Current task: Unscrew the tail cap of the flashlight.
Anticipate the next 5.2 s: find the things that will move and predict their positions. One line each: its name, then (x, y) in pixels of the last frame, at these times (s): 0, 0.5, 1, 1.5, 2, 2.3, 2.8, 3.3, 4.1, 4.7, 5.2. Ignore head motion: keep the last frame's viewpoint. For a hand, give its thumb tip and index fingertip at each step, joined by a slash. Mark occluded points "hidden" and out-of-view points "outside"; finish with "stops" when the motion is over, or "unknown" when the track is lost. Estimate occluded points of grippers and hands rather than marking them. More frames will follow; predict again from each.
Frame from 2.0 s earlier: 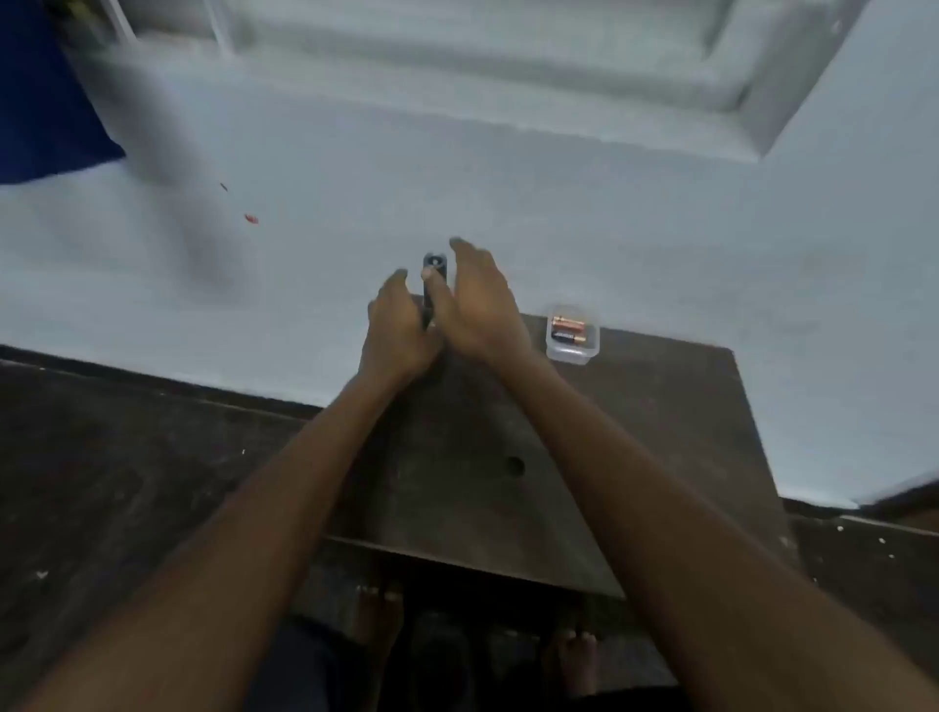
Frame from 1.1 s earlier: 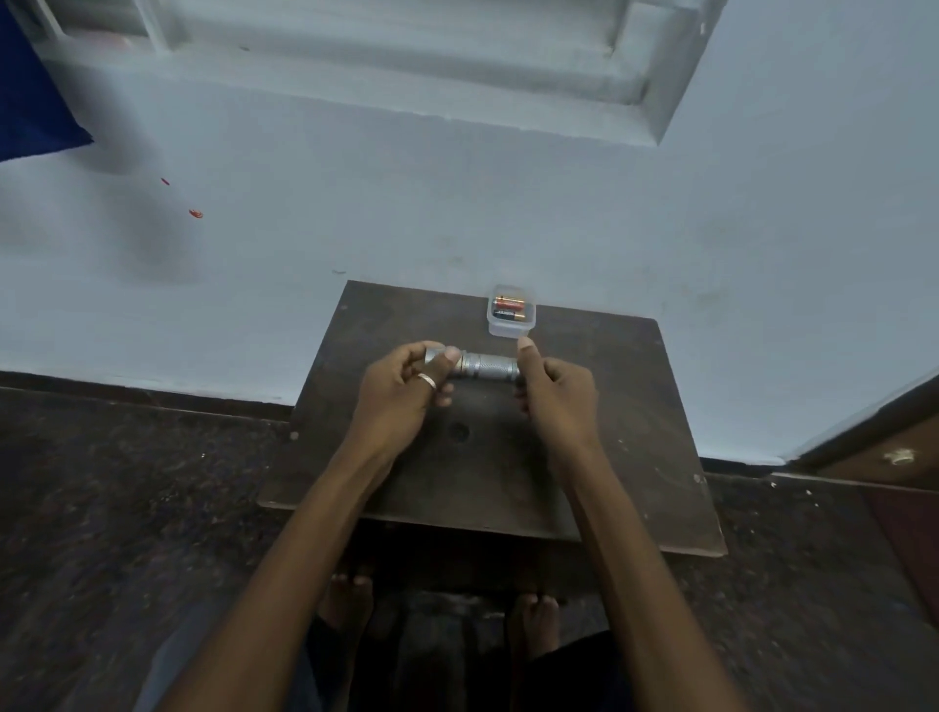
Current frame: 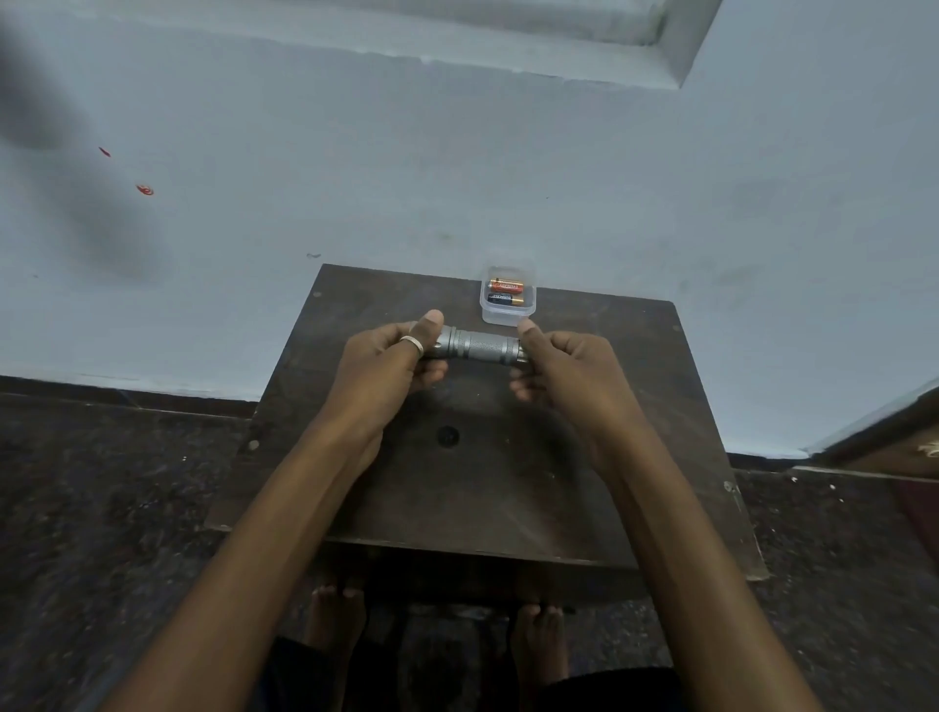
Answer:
right hand: (524, 322)/(513, 365) (510, 340)/(506, 331) (506, 351)/(504, 329) (515, 332)/(507, 344) (517, 324)/(508, 354) (512, 357)/(508, 331) (511, 347)/(505, 339) (515, 329)/(504, 356) (507, 357)/(505, 333) (508, 363)/(505, 334) (512, 361)/(512, 339)

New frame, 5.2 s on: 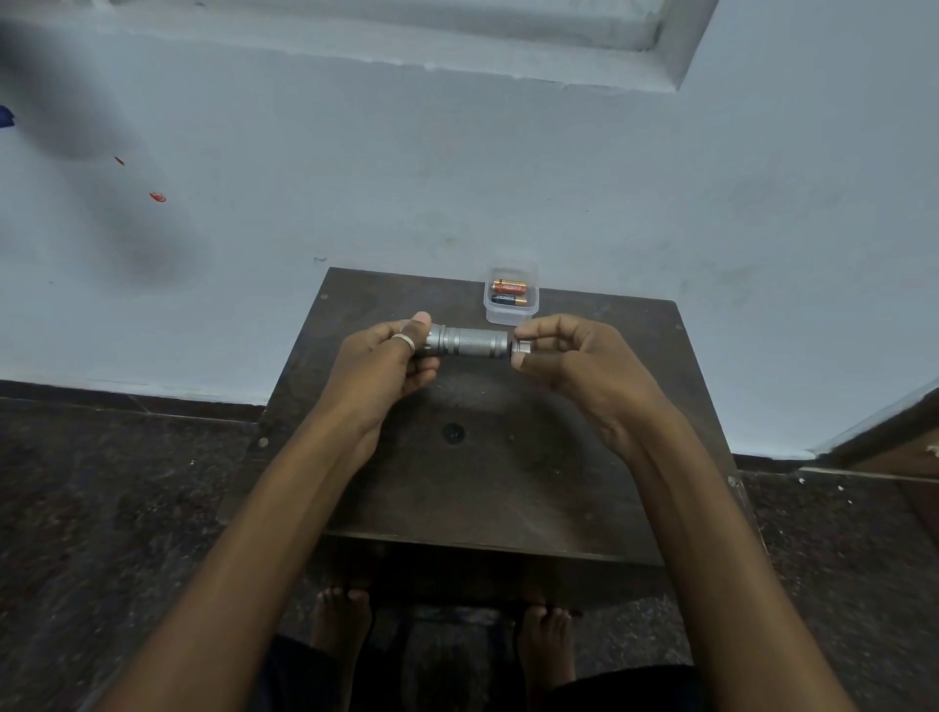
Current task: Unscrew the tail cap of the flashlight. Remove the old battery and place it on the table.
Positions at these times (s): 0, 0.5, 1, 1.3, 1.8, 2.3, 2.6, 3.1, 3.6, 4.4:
silver flashlight body: (462, 341) (449, 332) (471, 320) (479, 315) (480, 330) (420, 328) (410, 333) (414, 324) stops
round metal tail cap: (522, 348) (519, 388) stops
black battery holder: hidden hidden hidden hidden hidden (549, 302) (543, 306) (522, 330) (496, 358) (479, 336)
yellow and white battery: hidden hidden hidden hidden hidden (551, 291) (541, 297) (518, 323) (492, 351) hidden
left hand: (423, 313)/(436, 326) (411, 309)/(425, 322) (438, 296)/(439, 280) (457, 303)/(451, 262) (474, 359)/(464, 313) (435, 356)/(416, 337) (430, 362)/(407, 345) (456, 361)/(446, 402) (468, 336)/(505, 371) (466, 331)/(493, 348)
right hand: (515, 358)/(515, 338) (520, 401)/(509, 379) (527, 311)/(498, 332) (528, 316)/(508, 326) (531, 304)/(522, 307) (571, 286)/(567, 283) (562, 290)/(559, 289) (539, 308)/(538, 315) (507, 327)/(512, 334) (491, 342)/(500, 315)

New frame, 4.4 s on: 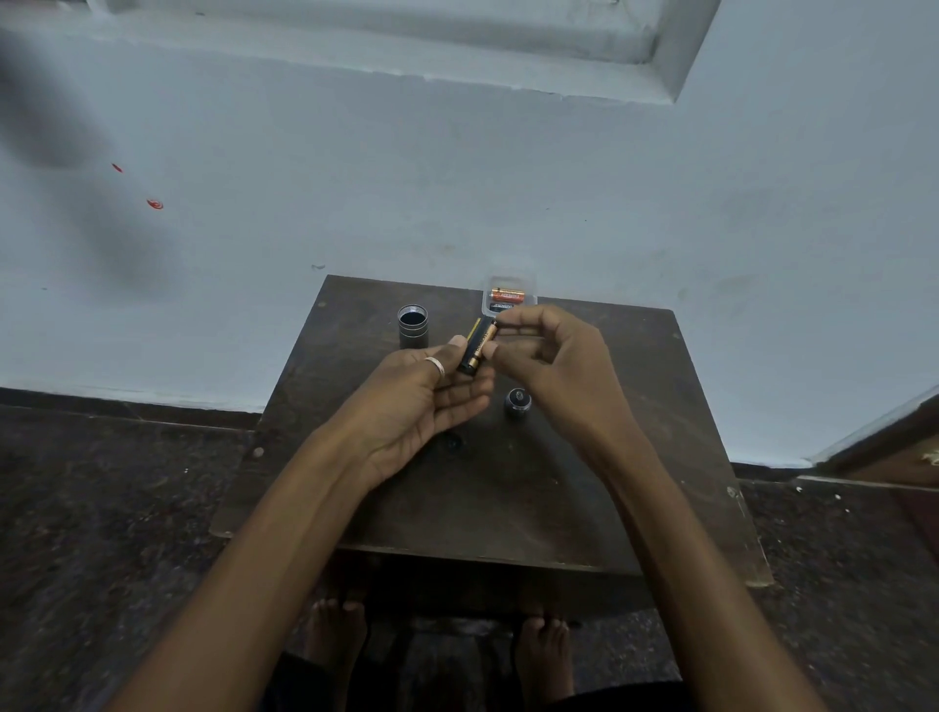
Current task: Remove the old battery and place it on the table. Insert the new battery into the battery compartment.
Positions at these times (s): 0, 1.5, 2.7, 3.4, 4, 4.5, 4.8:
copper-colored battery: (483, 346) (479, 354) (568, 381) (538, 385) stops
right hand: (490, 350)/(499, 324) (465, 379)/(470, 335) (582, 376)/(587, 374) (577, 360)/(577, 370) (482, 380)/(499, 317) (474, 388)/(499, 333) (488, 380)/(498, 338)

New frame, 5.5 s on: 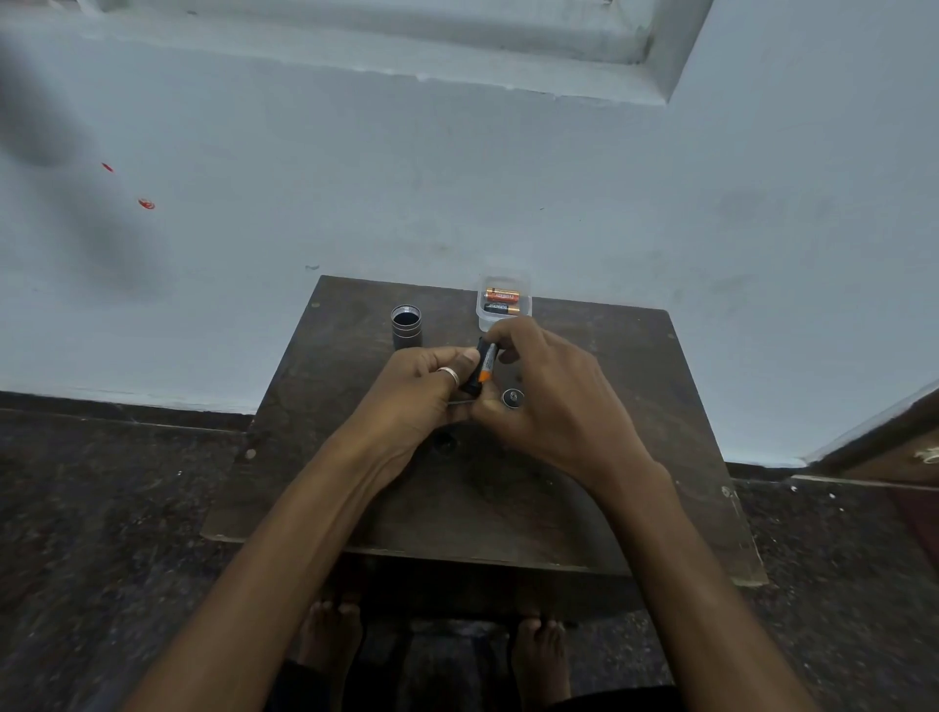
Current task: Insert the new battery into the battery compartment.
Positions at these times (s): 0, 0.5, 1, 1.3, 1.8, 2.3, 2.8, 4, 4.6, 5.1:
silver and orange battery: (487, 363) (479, 362) (502, 335) (563, 329) (577, 380) (555, 392) (536, 389) stops
right hand: (482, 390)/(490, 344) (476, 378)/(472, 345) (523, 316)/(503, 335) (590, 297)/(562, 331) (575, 375)/(593, 398) (558, 368)/(577, 401) (474, 393)/(492, 332) (477, 387)/(488, 320) (483, 385)/(492, 330) (484, 389)/(490, 345)

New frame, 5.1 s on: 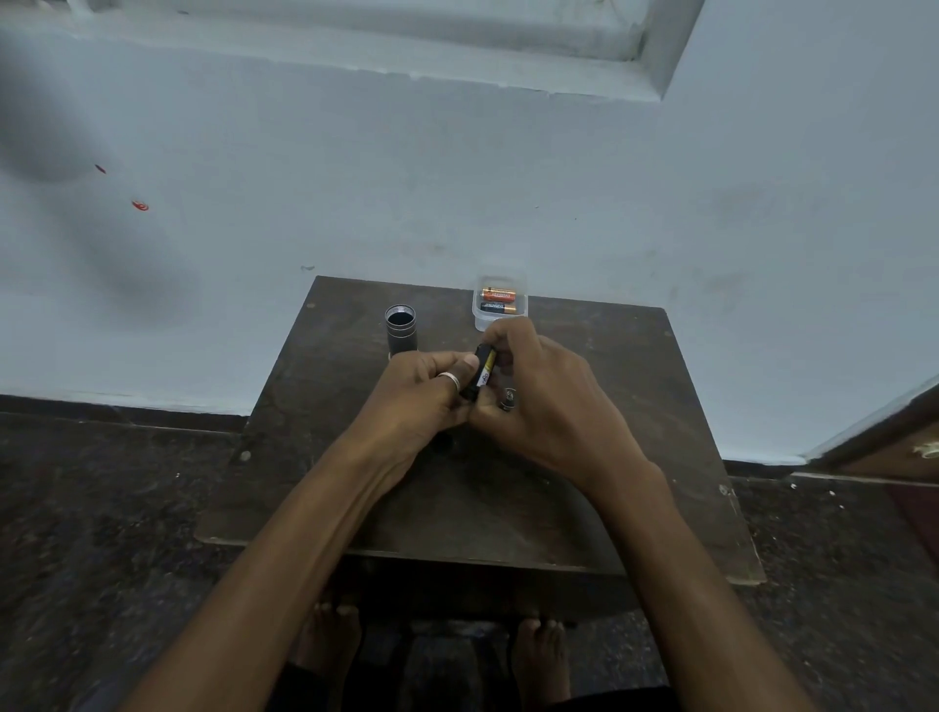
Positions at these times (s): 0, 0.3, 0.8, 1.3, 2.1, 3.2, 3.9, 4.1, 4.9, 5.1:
yellow and white battery: (486, 368) (487, 370) (484, 363) (485, 364) (570, 384) (537, 392) stops
black and copper battery: (497, 307) (497, 307) (497, 307) (497, 307) (497, 307) (486, 304) (492, 342) (489, 344) (476, 355) (474, 348)
left hand: (474, 360)/(500, 369) (474, 361)/(500, 374) (471, 356)/(498, 364) (470, 355)/(495, 361) (462, 356)/(483, 362) (461, 363)/(482, 368) (462, 357)/(489, 360) (460, 356)/(491, 357) (466, 350)/(497, 352) (458, 350)/(486, 350)
right hand: (478, 388)/(485, 344) (480, 388)/(486, 349) (469, 388)/(494, 342) (466, 397)/(498, 349) (564, 370)/(583, 360) (502, 294)/(497, 288) (511, 346)/(505, 319) (506, 344)/(498, 329) (491, 338)/(492, 328) (463, 379)/(482, 322)

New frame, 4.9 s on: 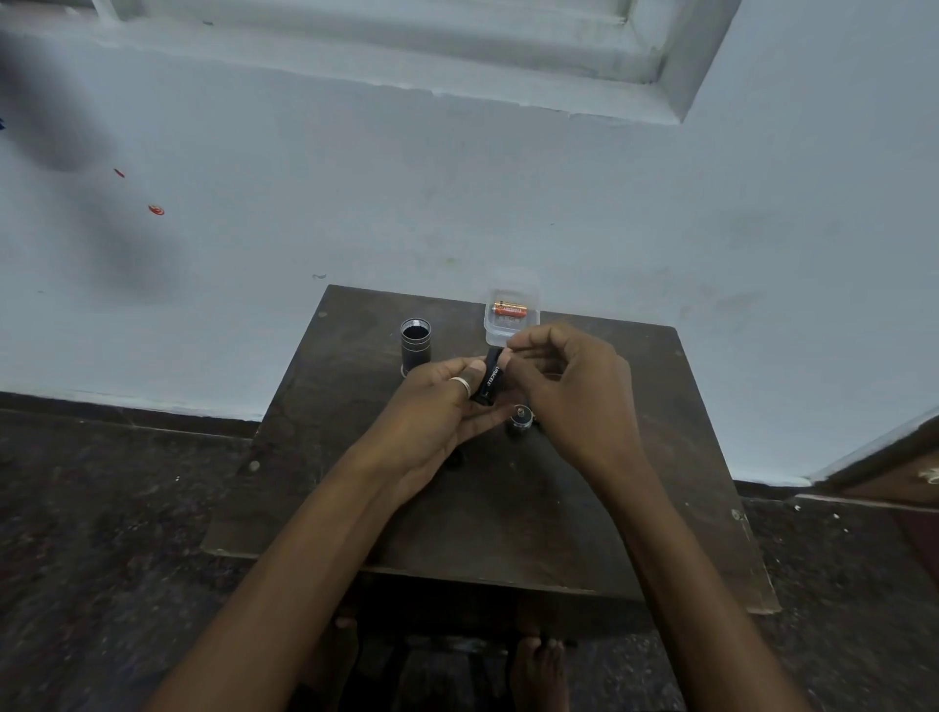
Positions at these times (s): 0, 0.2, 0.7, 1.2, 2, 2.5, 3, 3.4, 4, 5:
red battery: (509, 311) (509, 311) (509, 311) (509, 311) (499, 318) (529, 284) (490, 370) (498, 365) (500, 363) hidden
left hand: (480, 366)/(511, 369) (472, 365)/(500, 366) (493, 362)/(505, 364) (495, 368)/(515, 374) (481, 372)/(502, 376) (475, 369)/(501, 375) (475, 372)/(511, 377) (481, 365)/(507, 368) (502, 377)/(518, 379) (475, 374)/(495, 377)
right hand: (508, 355)/(509, 345) (477, 396)/(498, 338) (483, 403)/(490, 356) (496, 393)/(504, 330) (512, 308)/(509, 304) (534, 270)/(529, 261) (493, 374)/(495, 365) (490, 391)/(508, 329) (490, 400)/(510, 328) (518, 298)/(505, 293)

